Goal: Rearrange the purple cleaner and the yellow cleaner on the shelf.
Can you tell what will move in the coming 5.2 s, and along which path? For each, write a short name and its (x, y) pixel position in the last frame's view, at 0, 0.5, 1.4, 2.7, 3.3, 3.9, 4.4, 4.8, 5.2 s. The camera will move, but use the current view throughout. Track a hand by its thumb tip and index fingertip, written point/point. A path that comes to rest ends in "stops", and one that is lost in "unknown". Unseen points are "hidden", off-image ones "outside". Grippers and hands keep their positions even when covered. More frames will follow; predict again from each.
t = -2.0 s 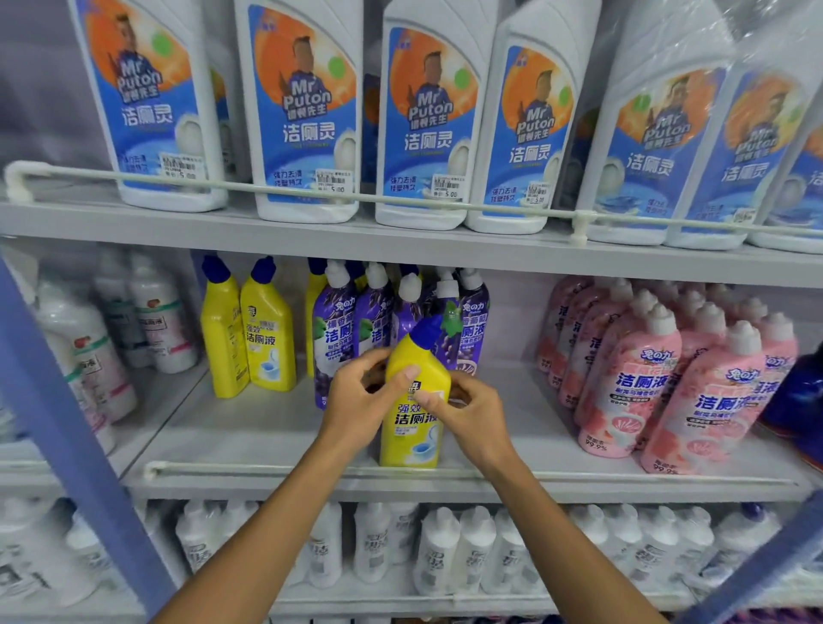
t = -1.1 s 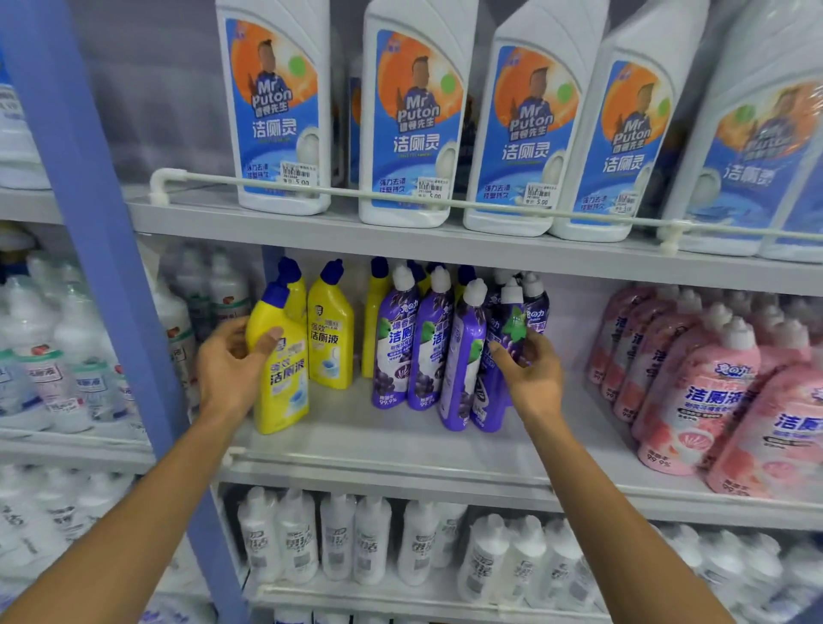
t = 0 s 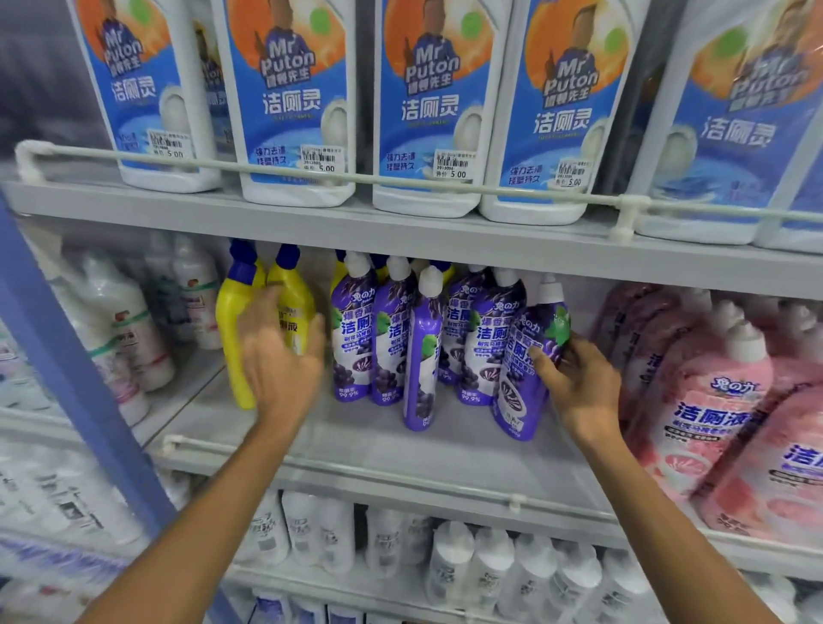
purple cleaner bottle: (354, 332) (354, 332) (354, 332) (354, 332) (354, 332) (386, 345) (509, 365) (522, 359) (521, 361)
purple cleaner bottle: (392, 336) (392, 336) (392, 336) (392, 336) (392, 336) (428, 356) (556, 379) (568, 370) (567, 370)
purple cleaner bottle: (423, 352) (434, 346) (536, 356) (531, 344) (531, 344) (531, 344) hidden hidden hidden
purple cleaner bottle: (530, 363) (532, 364) (569, 353) (571, 350) (571, 350) (571, 350) hidden hidden hidden
left hand: (317, 319)/(288, 293) (445, 333)/(413, 307) (558, 350)/(532, 322) (487, 329)/(488, 338) (267, 290)/(290, 308) (394, 330)/(389, 322) (526, 352)/(510, 354) (535, 350)/(528, 342) (514, 326)/(512, 334)
right hand: (532, 348)/(548, 333) (531, 352)/(547, 332) (568, 339)/(585, 327) (606, 341)/(588, 347) (412, 306)/(429, 304) (405, 333)/(450, 309) (537, 356)/(565, 342) (544, 344)/(586, 329) (589, 341)/(594, 338)

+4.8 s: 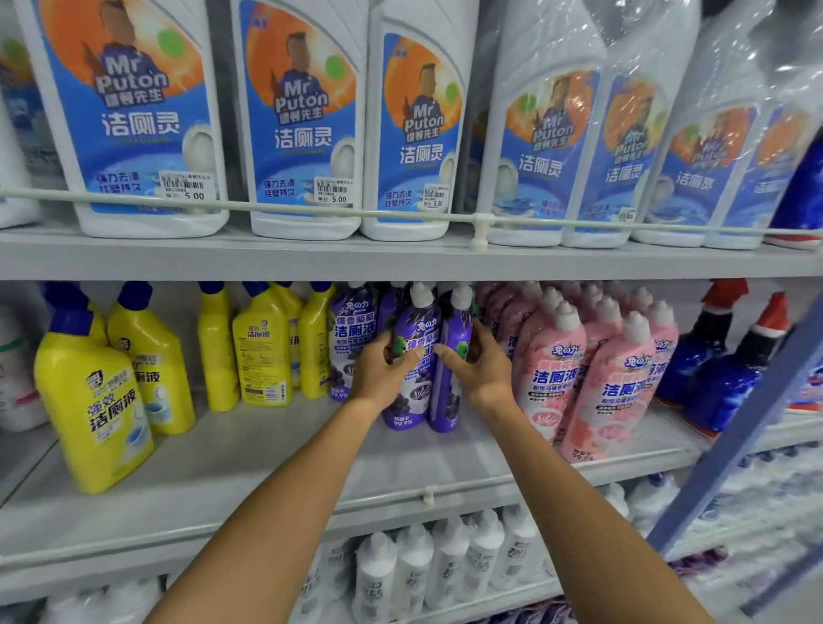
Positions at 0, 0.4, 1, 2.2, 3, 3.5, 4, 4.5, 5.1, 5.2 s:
yellow cleaner bottle: (216, 350) (216, 350) (216, 350) (176, 391) (71, 418) (66, 400) (51, 387) stops
yellow cleaner bottle: (262, 349) (262, 349) (262, 349) (239, 376) (149, 398) (137, 389) (132, 380) stops
yellow cleaner bottle: (291, 324) (291, 324) (291, 324) (291, 324) (291, 324) (291, 324) (291, 324) (291, 324) (280, 340) (279, 342)
left hand: (422, 351)/(415, 345) (401, 332)/(400, 340) (155, 336)/(196, 353) (179, 364)/(171, 368) (84, 404)/(40, 395) (76, 391)/(38, 383) (21, 377)/(51, 386) (155, 290)/(200, 319) (298, 285)/(282, 278) (291, 287)/(280, 283)
right hand: (430, 344)/(459, 325) (464, 335)/(467, 331) (359, 332)/(330, 345) (230, 330)/(257, 322) (134, 370)/(176, 371) (119, 364)/(170, 360) (190, 345)/(193, 362) (325, 290)/(304, 311) (300, 279)/(314, 275) (318, 279)/(323, 278)

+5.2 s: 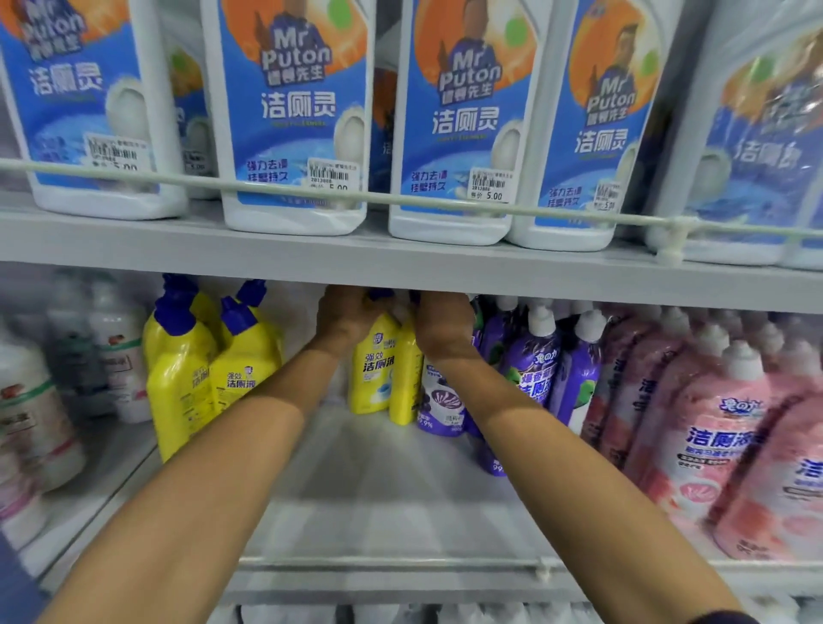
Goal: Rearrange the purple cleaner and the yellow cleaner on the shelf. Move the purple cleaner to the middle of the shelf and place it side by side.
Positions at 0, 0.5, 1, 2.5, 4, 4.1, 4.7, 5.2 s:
yellow cleaner bottle: (373, 360) (319, 413) (219, 441) (164, 430) stops
yellow cleaner bottle: (405, 367) (381, 404) (366, 415) (261, 414) stops
purple cleaner bottle: (527, 376) (527, 376) (527, 376) (527, 376) (500, 405) (476, 410) (371, 416) (365, 378)
purple cleaner bottle: (576, 377) (576, 377) (576, 377) (576, 377) (576, 408) (553, 410) (433, 411) (421, 378)
left hand: (393, 303)/(380, 299) (332, 339)/(322, 322) (239, 383)/(209, 342) (91, 468)/(156, 461) (492, 407)/(479, 388) (463, 413)/(452, 391) (370, 414)/(347, 399) (362, 383)/(335, 385)
right hand: (420, 297)/(424, 296) (380, 331)/(390, 321) (347, 387)/(383, 373) (362, 408)/(350, 422) (528, 405)/(553, 378) (509, 402)/(538, 370) (417, 407)/(426, 378) (390, 379)/(404, 359)

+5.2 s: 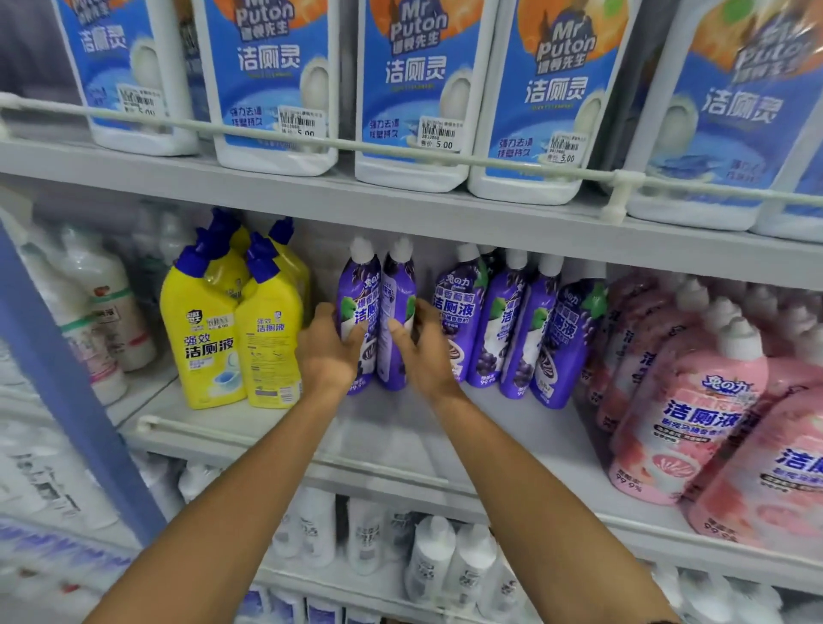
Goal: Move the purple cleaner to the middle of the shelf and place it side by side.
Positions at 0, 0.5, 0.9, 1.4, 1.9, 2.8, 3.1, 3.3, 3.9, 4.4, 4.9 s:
purple cleaner bottle: (359, 313) (352, 304) (349, 302) (351, 270) stops
purple cleaner bottle: (396, 315) (387, 311) (386, 311) (390, 259) stops
purple cleaner bottle: (567, 340) (567, 340) (567, 340) (567, 340) (571, 342) (452, 358) (379, 347) (370, 342) (368, 344) (393, 314) (393, 314)
purple cleaner bottle: (457, 310) (457, 310) (457, 310) (457, 310) (458, 319) (364, 353) (315, 349) (311, 345) (309, 343) (317, 325) (317, 325)
left hand: (364, 320)/(341, 319) (355, 317)/(330, 315) (356, 310)/(338, 311) (353, 303)/(385, 319) (481, 302)/(447, 283) (386, 351)/(353, 329) (338, 338)/(296, 330) (333, 332)/(284, 331) (299, 328)/(281, 332) (290, 352)/(324, 365) (506, 291)/(504, 283)
right hand: (390, 320)/(409, 305) (385, 318)/(398, 305) (393, 318)/(390, 316) (587, 337)/(561, 325) (566, 310)/(585, 307) (446, 344)/(453, 339) (377, 338)/(385, 334) (366, 331)/(378, 329) (372, 332)/(381, 331) (525, 328)/(502, 323) (542, 299)/(550, 295)

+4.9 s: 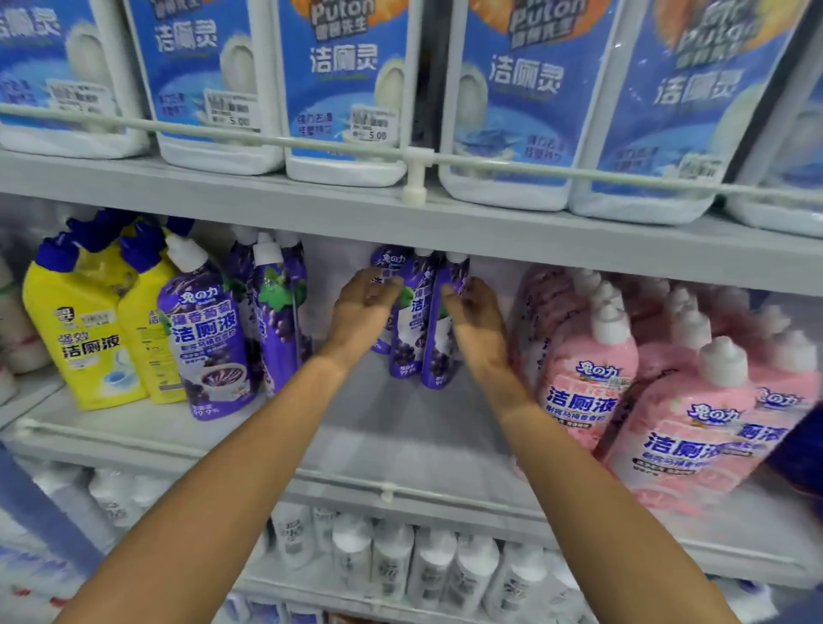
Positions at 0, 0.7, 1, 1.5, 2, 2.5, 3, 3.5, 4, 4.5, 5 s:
purple cleaner bottle: (444, 324) (407, 354) (351, 361) (356, 360) (425, 331) (438, 305) (428, 304) (425, 304) (423, 304) (420, 306) (417, 310)
purple cleaner bottle: (410, 316) (351, 360) (272, 366) (241, 363) (249, 362) stops
left hand: (402, 280)/(400, 271) (347, 366)/(344, 327) (265, 371)/(253, 332) (224, 371)/(222, 331) (234, 382)/(233, 347) stops
right hand: (441, 287)/(456, 282) (381, 334)/(422, 320) (319, 339)/(375, 318) (326, 352)/(396, 328) (398, 339)/(441, 331) (415, 306)/(453, 304) (411, 309)/(450, 300) (410, 308)/(451, 301) (413, 307)/(453, 298) (411, 309)/(452, 299) (409, 316)/(451, 305)

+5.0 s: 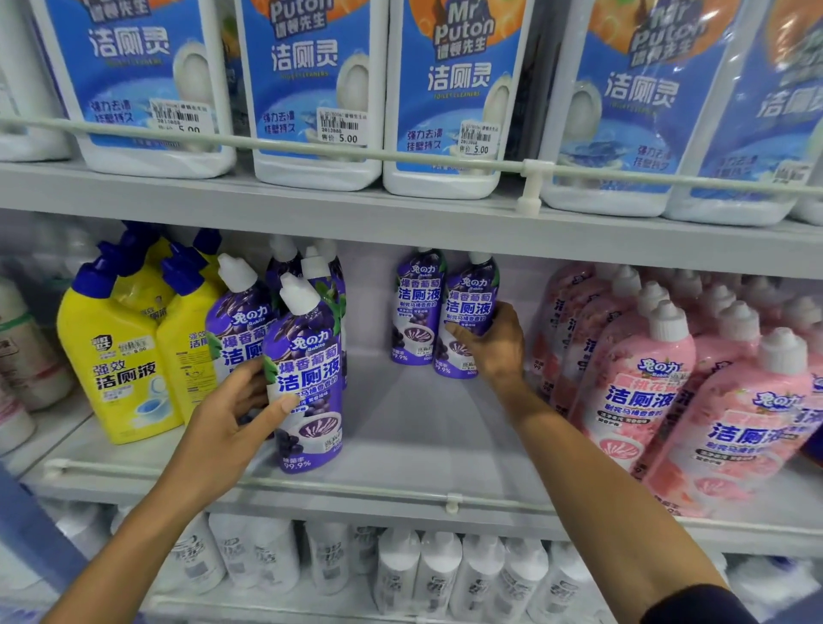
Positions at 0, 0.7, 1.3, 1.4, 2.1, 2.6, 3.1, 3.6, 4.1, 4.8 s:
purple cleaner bottle: (465, 318) (460, 316) (451, 308) (451, 308) (451, 308) (451, 308) (451, 308) hidden hidden hidden
purple cleaner bottle: (325, 296) (325, 296) (325, 296) (325, 296) (327, 354) (393, 364) (433, 352) (469, 336) (473, 335) (465, 341)
purple cleaner bottle: (305, 378) (303, 379) (303, 381) (300, 381) (276, 380) (306, 374) (372, 360) (409, 331) stops
left hand: (291, 402)/(289, 363) (290, 404)/(290, 367) (291, 403)/(288, 363) (287, 402)/(285, 362) (276, 404)/(266, 375) (304, 398)/(297, 366) (365, 383)/(359, 352) (399, 346)/(395, 322) stops
right hand: (445, 325)/(483, 311) (464, 327)/(485, 323) (436, 307)/(419, 308) (407, 297)/(388, 299) (332, 322)/(332, 306) (392, 339)/(416, 304) (406, 351)/(454, 308) (465, 330)/(490, 299) (462, 326)/(489, 313) (454, 310)/(472, 280)

